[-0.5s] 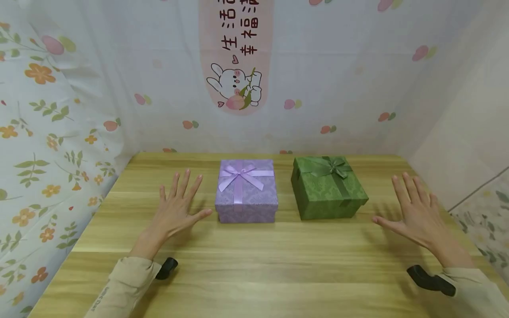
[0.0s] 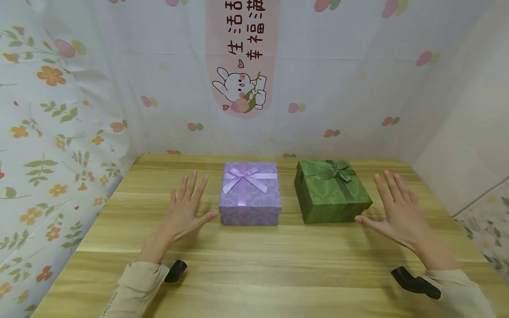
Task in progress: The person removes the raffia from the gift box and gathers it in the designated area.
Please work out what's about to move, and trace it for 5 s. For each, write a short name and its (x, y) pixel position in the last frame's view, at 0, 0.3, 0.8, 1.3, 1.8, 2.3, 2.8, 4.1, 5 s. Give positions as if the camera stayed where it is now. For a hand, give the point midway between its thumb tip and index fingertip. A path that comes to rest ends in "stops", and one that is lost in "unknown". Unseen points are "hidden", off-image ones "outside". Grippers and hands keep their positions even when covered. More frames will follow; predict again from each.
purple gift box lid with bow: (251, 186) (251, 186) (251, 186) (251, 186) (251, 187) (251, 186) (250, 185) (250, 172) (257, 187)
left hand: (213, 195) (220, 194) (226, 189) (232, 189) (237, 198) (236, 197) (236, 196) (237, 190) (229, 196)
right hand: (370, 198) (356, 196) (327, 191) (284, 185) (277, 200) (278, 198) (278, 198) (283, 189) (296, 190)

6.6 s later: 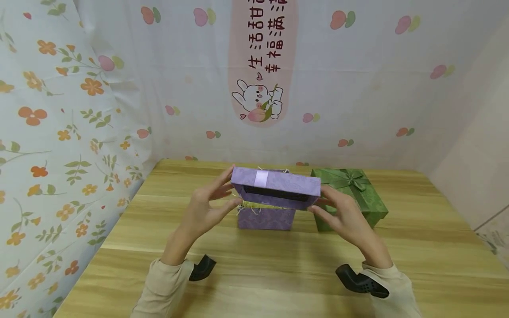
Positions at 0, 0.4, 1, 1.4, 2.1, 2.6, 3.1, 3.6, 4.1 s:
purple gift box lid with bow: (276, 188) (283, 182) (279, 188) (277, 186) (255, 193) (249, 194) (224, 193) (198, 195) (193, 196)
left hand: (239, 186) (245, 190) (248, 195) (244, 191) (223, 192) (217, 193) (192, 193) (167, 194) (166, 195)
right hand: (311, 200) (314, 196) (320, 188) (323, 186) (296, 199) (287, 201) (258, 206) (229, 206) (220, 207)

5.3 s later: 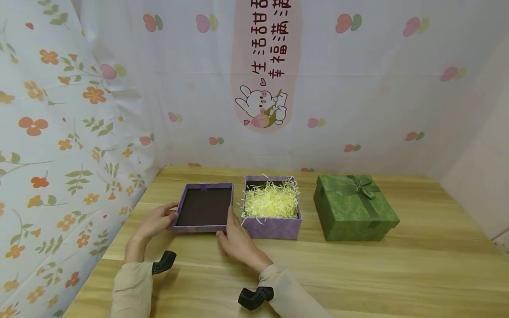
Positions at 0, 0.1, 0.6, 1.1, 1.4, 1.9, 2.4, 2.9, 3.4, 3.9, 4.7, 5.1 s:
left hand: (180, 209) (180, 209) (181, 211) (181, 211) (178, 198) (200, 190) (263, 183) (295, 200) (289, 209) (284, 210) stops
right hand: (227, 217) (226, 218) (225, 225) (260, 251) (307, 213) (301, 210) (301, 209) (300, 209) (300, 209) (302, 209) (293, 180) (295, 180)

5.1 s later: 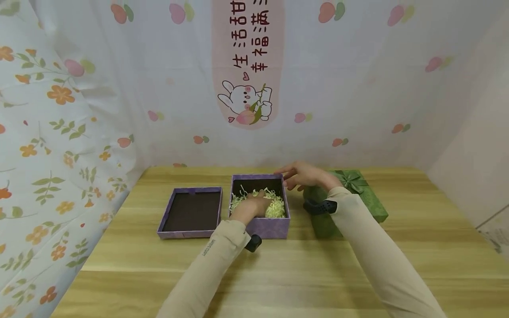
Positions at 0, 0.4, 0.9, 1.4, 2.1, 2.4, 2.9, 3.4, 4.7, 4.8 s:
bunch of yellow raffia: (260, 205) (260, 206) (257, 202) (252, 201) (238, 197) (237, 207) (261, 261) (261, 271) (260, 276) (260, 276)
left hand: (272, 207) (271, 210) (269, 209) (264, 206) (253, 196) (255, 205) (281, 264) (279, 278) (281, 256) (280, 249)
right hand: (283, 177) (281, 179) (282, 178) (281, 179) (281, 179) (281, 179) (281, 179) (281, 179) (325, 167) (348, 169)

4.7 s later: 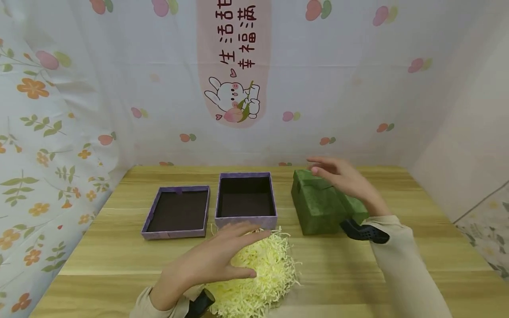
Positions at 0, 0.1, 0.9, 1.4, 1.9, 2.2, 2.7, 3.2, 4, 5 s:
green gift box lid with bow: (328, 193) (328, 193) (333, 194) (331, 195) (331, 194) (331, 194) (332, 190) (334, 183) (352, 198) (347, 191)
left hand: (268, 256) (266, 249) (319, 196) (311, 207) (311, 204) (310, 202) (311, 197) (311, 191) (319, 201) (319, 188)
right hand: (313, 165) (334, 167) (365, 195) (354, 204) (355, 206) (356, 204) (357, 199) (361, 195) (388, 200) (387, 199)

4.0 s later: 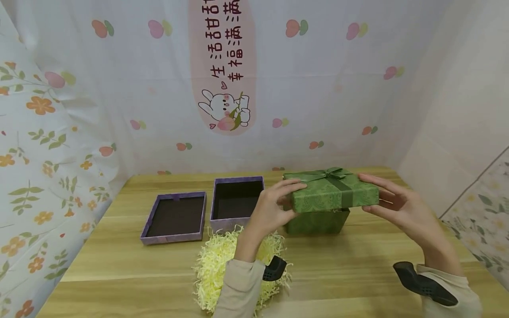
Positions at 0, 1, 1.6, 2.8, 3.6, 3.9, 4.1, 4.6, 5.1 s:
green gift box lid with bow: (331, 190) (324, 183) (318, 198) (328, 183) (371, 179) (375, 183) (375, 188) (369, 205) (365, 210)
left hand: (305, 197) (302, 183) (281, 188) (304, 182) (304, 194) (303, 195) (300, 194) (301, 196) (302, 202)
right hand: (368, 193) (367, 192) (360, 195) (369, 182) (409, 183) (413, 186) (413, 189) (400, 200) (395, 212)

